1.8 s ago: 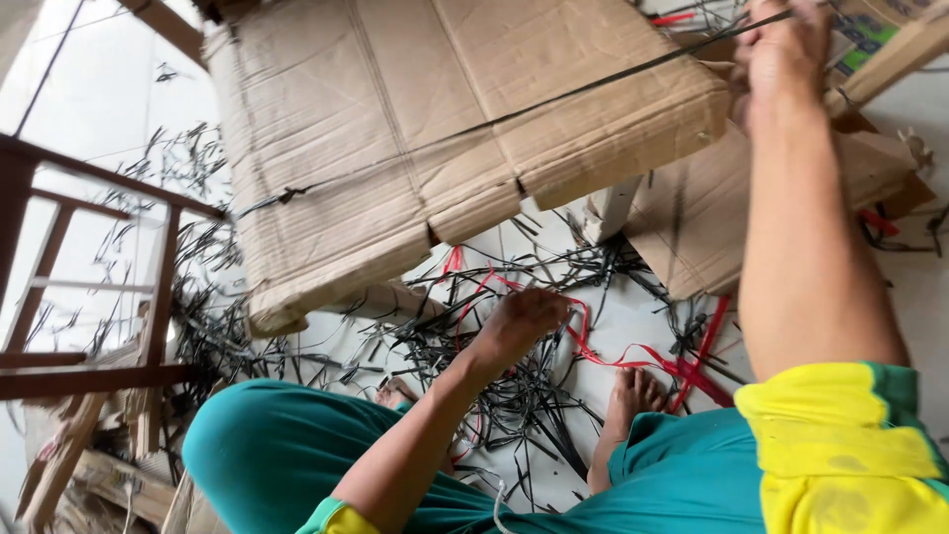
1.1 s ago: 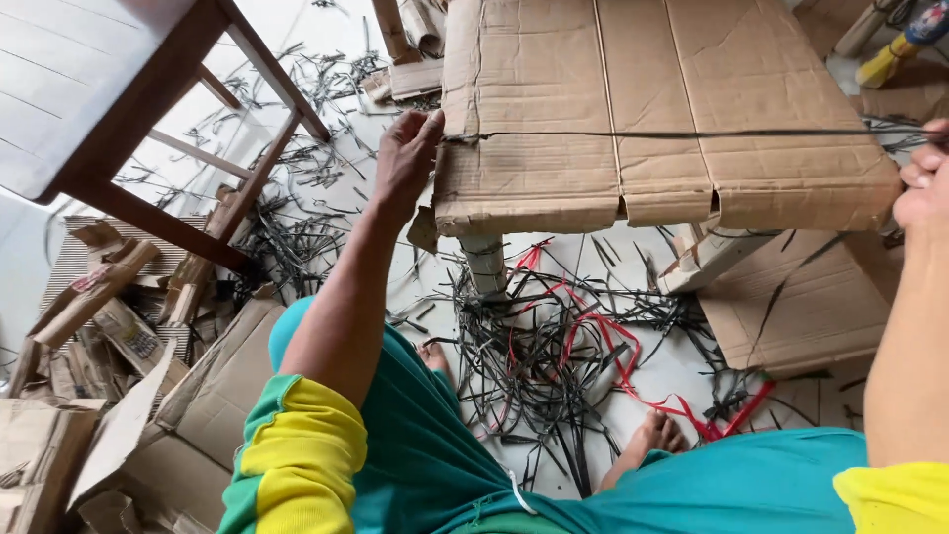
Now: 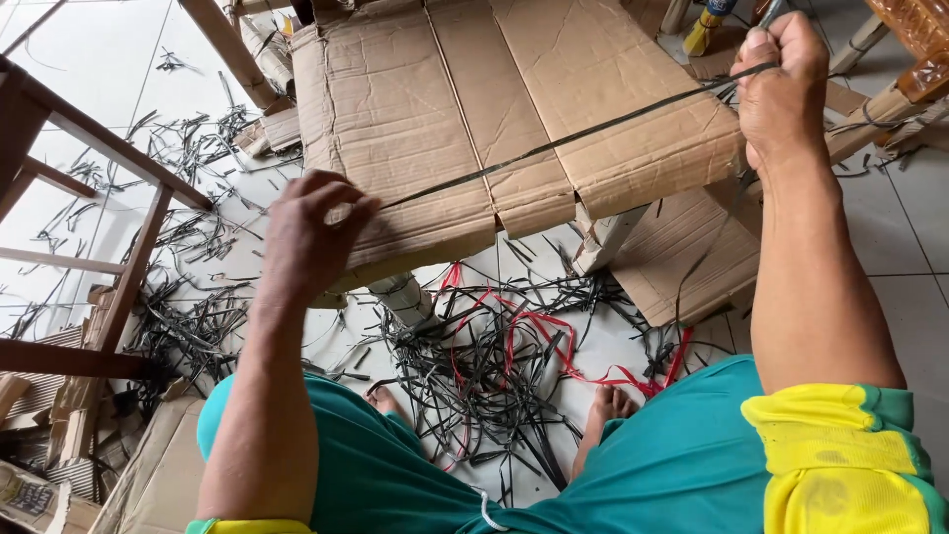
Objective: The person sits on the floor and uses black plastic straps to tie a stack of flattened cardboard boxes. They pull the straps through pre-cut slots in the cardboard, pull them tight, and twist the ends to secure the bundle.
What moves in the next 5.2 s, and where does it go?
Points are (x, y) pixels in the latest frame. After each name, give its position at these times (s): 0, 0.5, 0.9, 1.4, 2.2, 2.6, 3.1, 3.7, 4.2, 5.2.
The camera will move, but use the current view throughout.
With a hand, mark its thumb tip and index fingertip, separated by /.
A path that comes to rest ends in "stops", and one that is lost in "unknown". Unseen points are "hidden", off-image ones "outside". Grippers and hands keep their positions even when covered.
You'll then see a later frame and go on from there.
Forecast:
black plastic strap: (564, 141) (554, 151) (538, 145) (477, 155) (529, 154) (511, 148) (538, 141) (468, 151) (467, 153) (493, 153)
left hand: (378, 203)/(369, 205) (476, 183)/(472, 188) (466, 166)/(459, 179) (422, 164)/(419, 169) (385, 181)/(392, 189) (369, 172)/(373, 201) (373, 166)/(383, 192) (335, 169)/(347, 196) (317, 173)/(338, 194) (317, 191)/(332, 202)
right hand: (755, 31)/(759, 52) (701, 52)/(709, 74) (658, 69)/(654, 85) (504, 147)/(520, 154) (410, 201)/(415, 201) (638, 124)/(638, 110) (680, 108)/(692, 108) (511, 168)/(500, 197) (366, 251)/(368, 230) (390, 163)/(401, 180)

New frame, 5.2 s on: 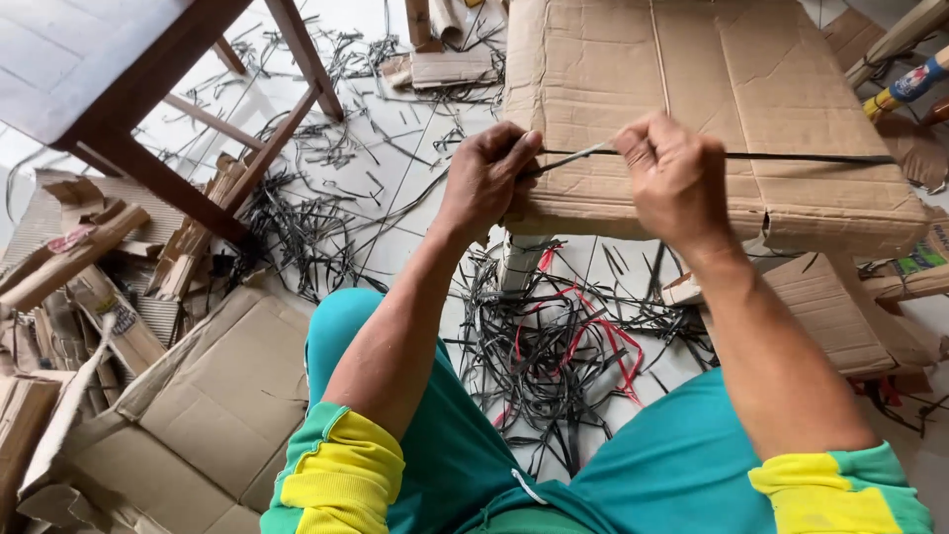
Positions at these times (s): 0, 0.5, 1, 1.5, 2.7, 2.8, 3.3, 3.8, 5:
black plastic strap: (735, 156) (719, 154) (721, 150) (720, 155) (662, 147) (660, 150) (651, 154) (650, 155) (660, 157)
left hand: (539, 135)/(541, 151) (523, 157)/(522, 161) (524, 156)/(511, 168) (525, 162)/(511, 173) (485, 147)/(481, 151) (478, 143)/(477, 149) (480, 149)/(479, 155) (503, 172)/(497, 176) (498, 144)/(500, 137)
right hand: (619, 132)/(620, 151) (636, 106)/(626, 121) (623, 88)/(626, 97) (622, 91)/(624, 109) (536, 159)/(535, 137) (538, 161)/(536, 135) (514, 164)/(519, 156) (517, 136)/(530, 142) (512, 137)/(509, 141)

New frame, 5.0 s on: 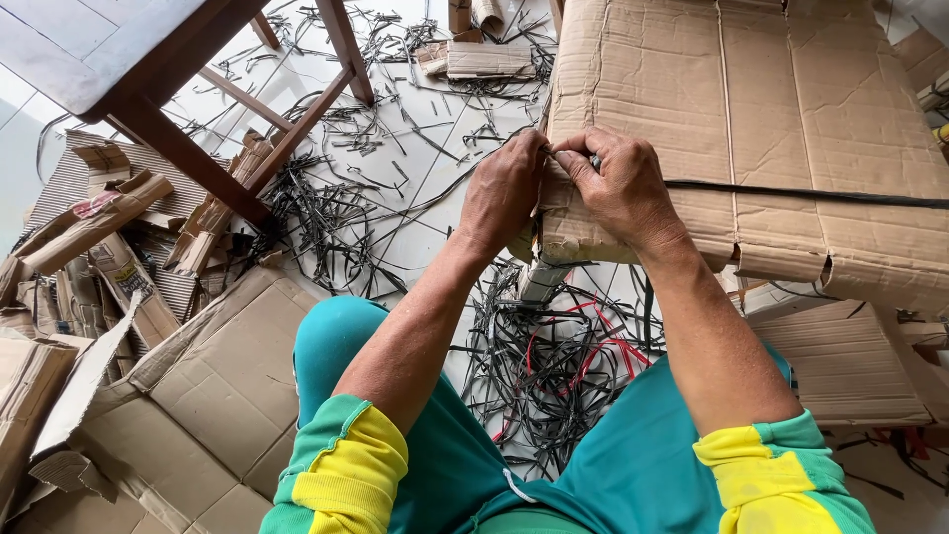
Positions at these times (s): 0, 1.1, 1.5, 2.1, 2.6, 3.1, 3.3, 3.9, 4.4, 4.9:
black plastic strap: (719, 187) (716, 184) (714, 179) (729, 180) (723, 182) (708, 186) (710, 187) (697, 190) (696, 191) (689, 190)
left hand: (541, 154)/(544, 146) (539, 182)/(516, 190) (532, 177)/(522, 190) (523, 177)/(517, 192) (519, 172)/(515, 185) (516, 134)/(521, 152) (519, 129)/(522, 149) (529, 133)/(531, 151) (529, 131)/(535, 150) (515, 149)/(514, 170)
right hand: (560, 150)/(555, 154) (557, 162)/(562, 162) (567, 174)/(573, 168) (594, 168)/(602, 169) (593, 162)/(599, 175) (571, 189)/(576, 205) (582, 188)/(585, 207) (508, 226)/(509, 229) (576, 206)/(568, 223) (495, 256)/(489, 245)

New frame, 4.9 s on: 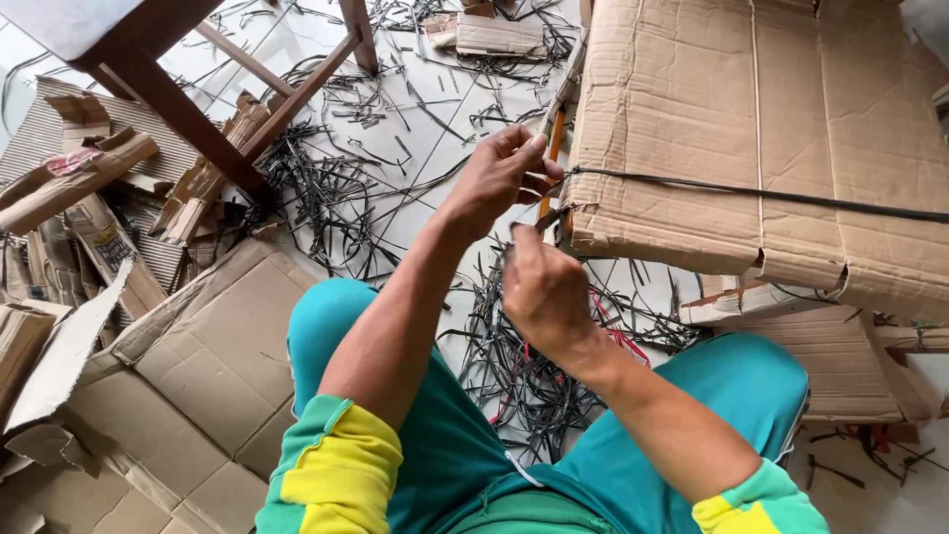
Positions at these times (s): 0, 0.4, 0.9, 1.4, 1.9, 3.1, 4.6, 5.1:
left hand: (549, 133)/(545, 155) (545, 128)/(543, 150) (533, 124)/(543, 146) (541, 170)/(543, 176) (548, 162)/(545, 172) (563, 176)/(562, 171) (552, 161)/(553, 166) (554, 157)/(556, 155)
right hand: (520, 243)/(515, 231) (497, 235)/(496, 230) (551, 156)/(551, 146) (552, 141)/(563, 142) (551, 187)/(555, 172) (549, 164)/(548, 151) (556, 173)/(553, 130) (574, 149)/(562, 142)

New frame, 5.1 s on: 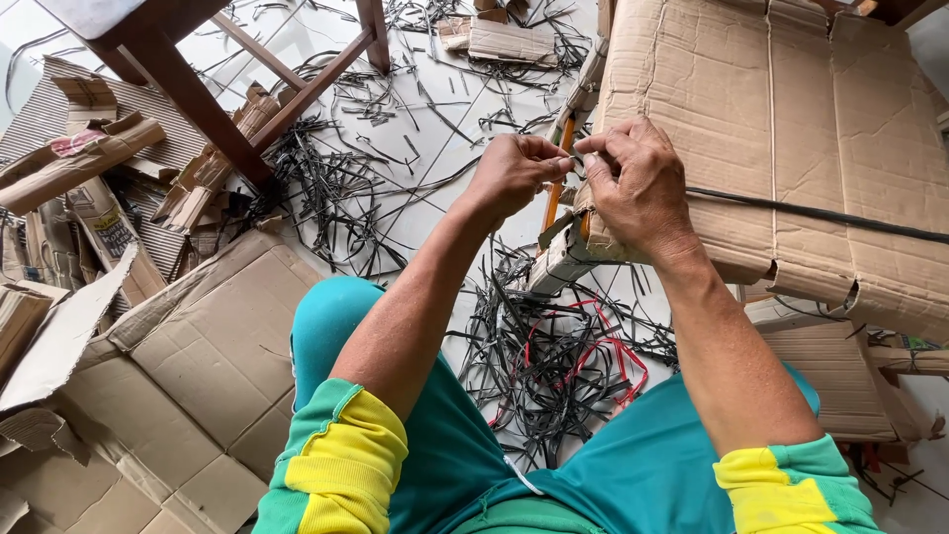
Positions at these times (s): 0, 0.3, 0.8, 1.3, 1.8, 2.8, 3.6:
left hand: (571, 161)/(572, 160) (572, 160)/(572, 155) (570, 166)/(562, 138) (570, 160)/(560, 134) (567, 177)/(574, 179) (583, 167)/(578, 176) (575, 171)/(573, 182)
right hand: (592, 154)/(581, 147) (595, 159)/(589, 151) (594, 159)/(584, 152) (592, 151)/(593, 155) (623, 154)/(632, 152) (611, 151)/(632, 167) (603, 142)/(610, 159)

